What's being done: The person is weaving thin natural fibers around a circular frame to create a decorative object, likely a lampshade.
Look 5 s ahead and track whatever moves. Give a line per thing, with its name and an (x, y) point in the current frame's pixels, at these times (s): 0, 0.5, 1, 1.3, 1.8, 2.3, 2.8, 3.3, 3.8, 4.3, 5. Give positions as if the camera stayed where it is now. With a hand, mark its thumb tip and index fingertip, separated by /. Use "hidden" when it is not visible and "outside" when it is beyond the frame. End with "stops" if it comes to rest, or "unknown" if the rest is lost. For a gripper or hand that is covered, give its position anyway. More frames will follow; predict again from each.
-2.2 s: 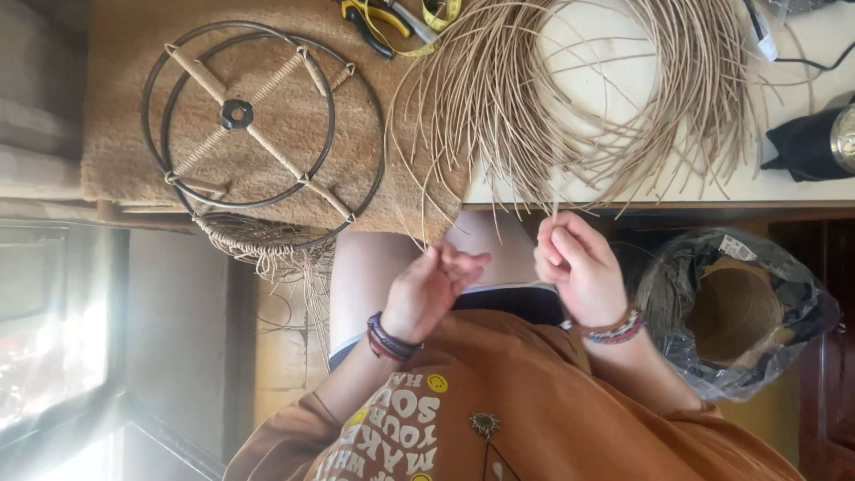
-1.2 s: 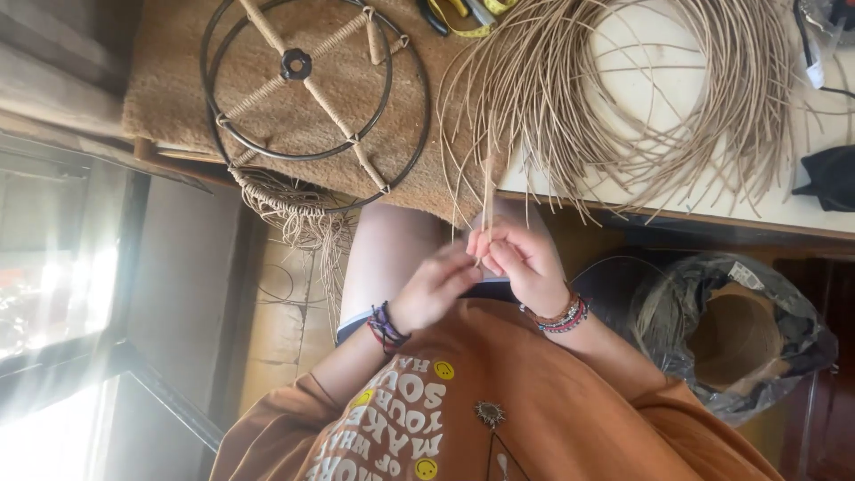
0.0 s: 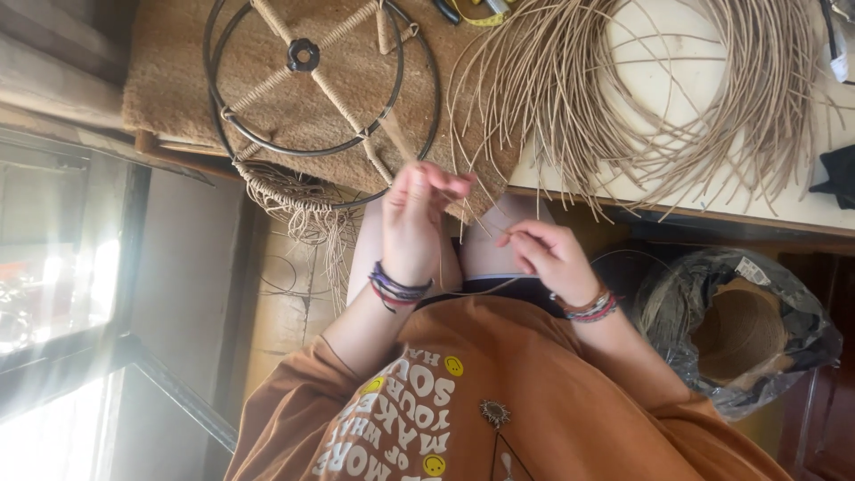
thin tan fiber strand: (497, 240) (493, 201) (505, 228) (435, 299) (408, 268) (439, 287) (437, 275) (410, 278) (357, 214) (355, 226) (344, 254)
left hand: (412, 168)/(444, 186) (403, 104)/(430, 113) (408, 149)/(443, 157) (411, 243)/(421, 226) (392, 227)/(371, 209) (399, 238)/(402, 248) (375, 214)/(379, 206) (337, 246)/(367, 231) (234, 168)/(266, 198) (286, 265)/(339, 231) (304, 248)/(321, 282)
right hand: (517, 237)/(501, 245) (535, 271)/(533, 285) (545, 256)/(536, 267) (523, 244)/(498, 241) (378, 203)/(376, 201) (425, 243)/(415, 227) (412, 217)/(402, 214) (388, 222)/(376, 220) (384, 228)/(400, 239) (381, 245)/(383, 263) (340, 207)/(332, 198)

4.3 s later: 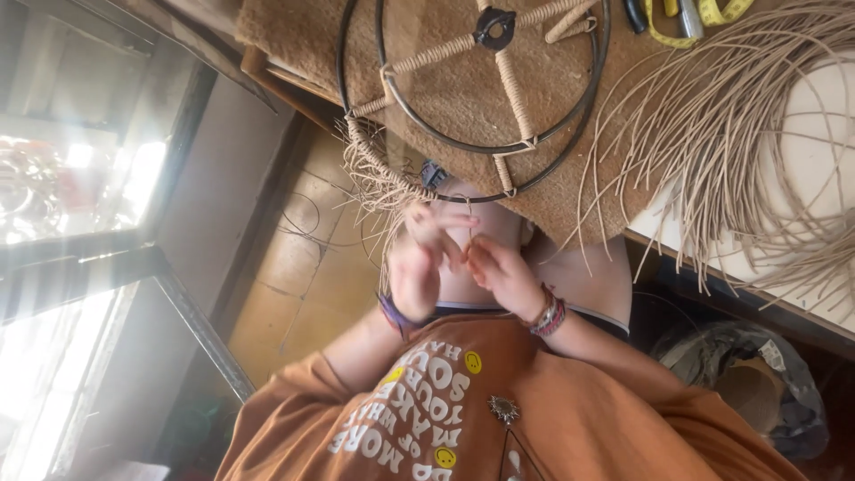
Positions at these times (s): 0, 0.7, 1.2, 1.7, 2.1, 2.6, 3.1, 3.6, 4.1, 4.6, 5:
thin tan fiber strand: (469, 220) (446, 245) (429, 253) hidden hidden hidden hidden hidden hidden hidden hidden
thin tan fiber strand: hidden hidden hidden hidden (754, 7) (560, 294) (550, 267) (545, 280) (543, 278) (508, 238) (510, 240)
left hand: (413, 249)/(463, 225) (411, 228)/(411, 265) (407, 217)/(383, 237) (457, 221)/(470, 221) (566, 233)/(578, 226) (474, 192)/(492, 220) (469, 205)/(491, 193) (510, 214)/(535, 205) (505, 217)/(533, 220) (421, 163)/(440, 164) (414, 164)/(433, 161)
right hand: (475, 244)/(472, 262) (454, 195)/(448, 183) (435, 196)/(456, 187) (691, 116)/(687, 109) (759, 0)/outside (671, 234)/(642, 217) (574, 287)/(561, 298) (574, 302)/(571, 321) (574, 301)/(572, 320) (561, 277)/(549, 283) (555, 275)/(556, 291)

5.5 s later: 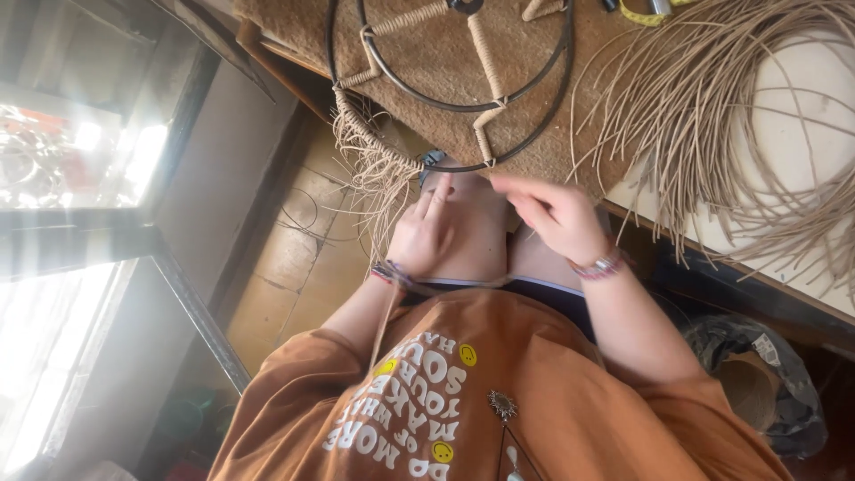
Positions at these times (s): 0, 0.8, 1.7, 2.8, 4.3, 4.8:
thin tan fiber strand: (461, 286) (516, 288) (472, 193) (460, 205) hidden hidden
left hand: (448, 227)/(444, 172) (490, 216)/(490, 217) (457, 220)/(468, 206) (414, 216)/(450, 188) (436, 191)/(440, 187) (557, 197)/(584, 200)
right hand: (518, 194)/(494, 185) (490, 240)/(495, 227) (482, 204)/(472, 199) (455, 250)/(460, 258) (676, 80)/(670, 71) (647, 117)/(635, 119)

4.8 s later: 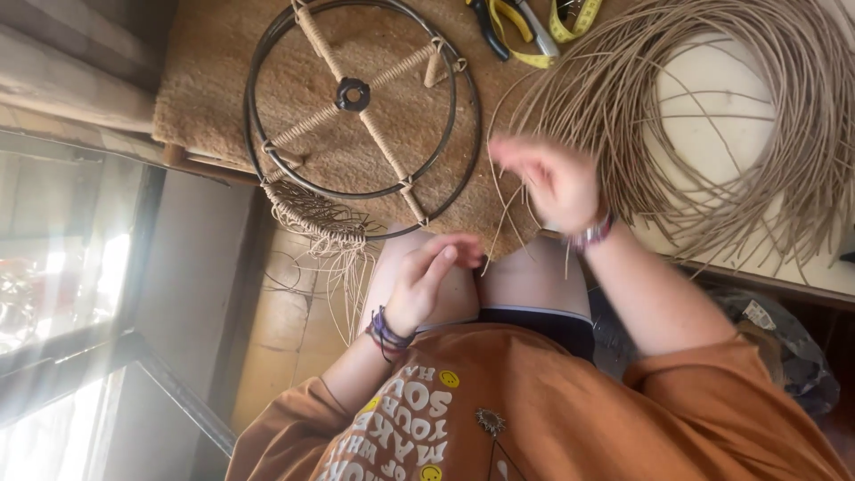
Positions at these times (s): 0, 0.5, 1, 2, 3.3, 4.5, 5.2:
thin tan fiber strand: (494, 154) (490, 141) (505, 260) (450, 265) (442, 368) (444, 322) (380, 250)
left hand: (450, 248)/(478, 243) (365, 236)/(379, 255) (403, 248)/(419, 243) (402, 230)/(437, 240) (392, 274)/(371, 235) (405, 220)/(392, 204) (342, 256)/(379, 264)
right hand: (511, 157)/(501, 162) (576, 271)/(567, 285) (520, 277)/(505, 274) (485, 284)/(470, 284) (418, 240)/(403, 228) (421, 252)/(417, 249) (398, 254)/(395, 250)

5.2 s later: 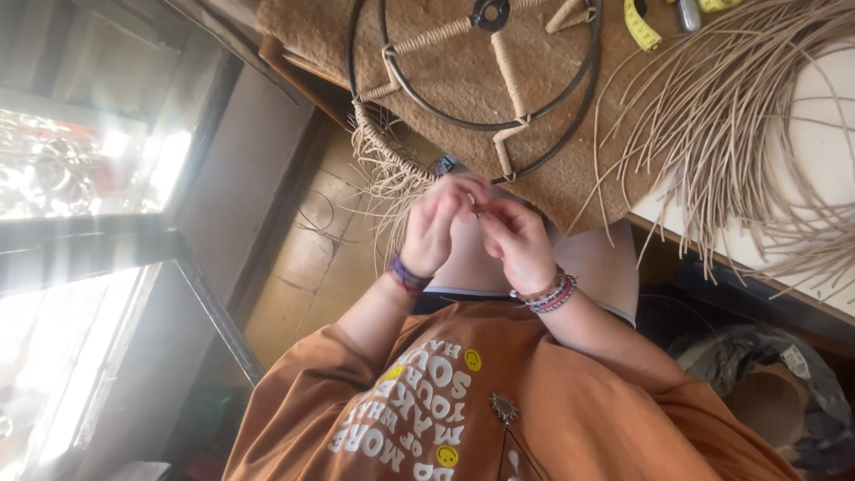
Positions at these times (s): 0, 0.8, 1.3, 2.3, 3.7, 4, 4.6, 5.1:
thin tan fiber strand: hidden hidden hidden hidden (772, 219) (659, 284) (588, 292) (601, 315)
left hand: (448, 198)/(475, 218) (375, 104)/(397, 149) (424, 220)/(436, 259) (420, 217)/(416, 215) (657, 189)/(686, 209) (575, 155)/(588, 179) (548, 154)/(568, 180) (570, 169)/(608, 188)
right hand: (484, 215)/(481, 210) (486, 213)/(495, 233) (480, 202)/(472, 173) (531, 188)/(530, 178) (785, 243)/(746, 261) (763, 265)/(746, 278) (604, 300)/(599, 320) (623, 249)/(603, 253)

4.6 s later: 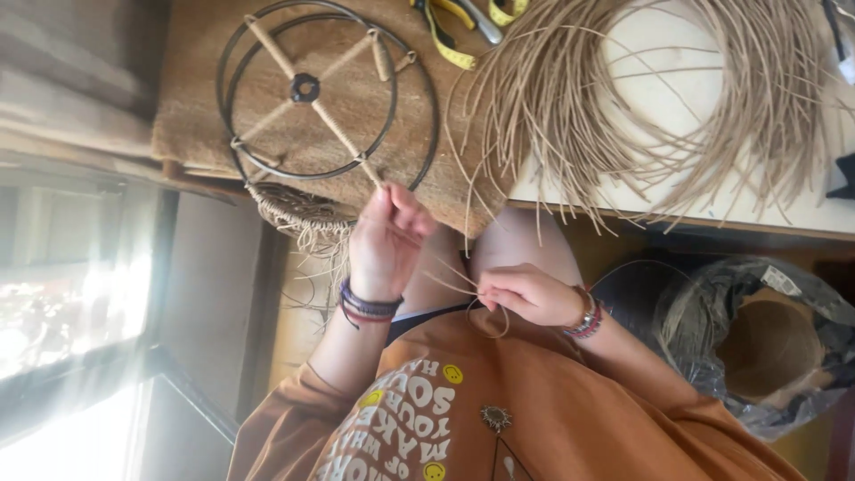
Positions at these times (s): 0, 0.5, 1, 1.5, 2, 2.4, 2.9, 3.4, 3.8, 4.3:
thin tan fiber strand: (461, 285) (469, 303) (440, 324) (459, 235) (464, 244) (459, 249) (460, 242) (411, 197) (389, 208) (391, 205)
left hand: (377, 183)/(400, 199) (387, 192)/(430, 195) (433, 201)/(454, 202) (287, 168)/(303, 161) (305, 183)/(318, 179) (320, 190)/(332, 184) (309, 191)/(326, 187) (399, 257)/(369, 214) (391, 236)/(394, 237) (389, 197)/(392, 202)
right hand: (485, 286)/(491, 305) (474, 239)/(464, 247) (465, 240)/(456, 254) (562, 251)/(539, 254) (540, 265)/(534, 266) (532, 274)/(536, 288) (540, 264)/(538, 271) (416, 202)/(408, 187) (398, 221)/(396, 200) (406, 216)/(395, 205)

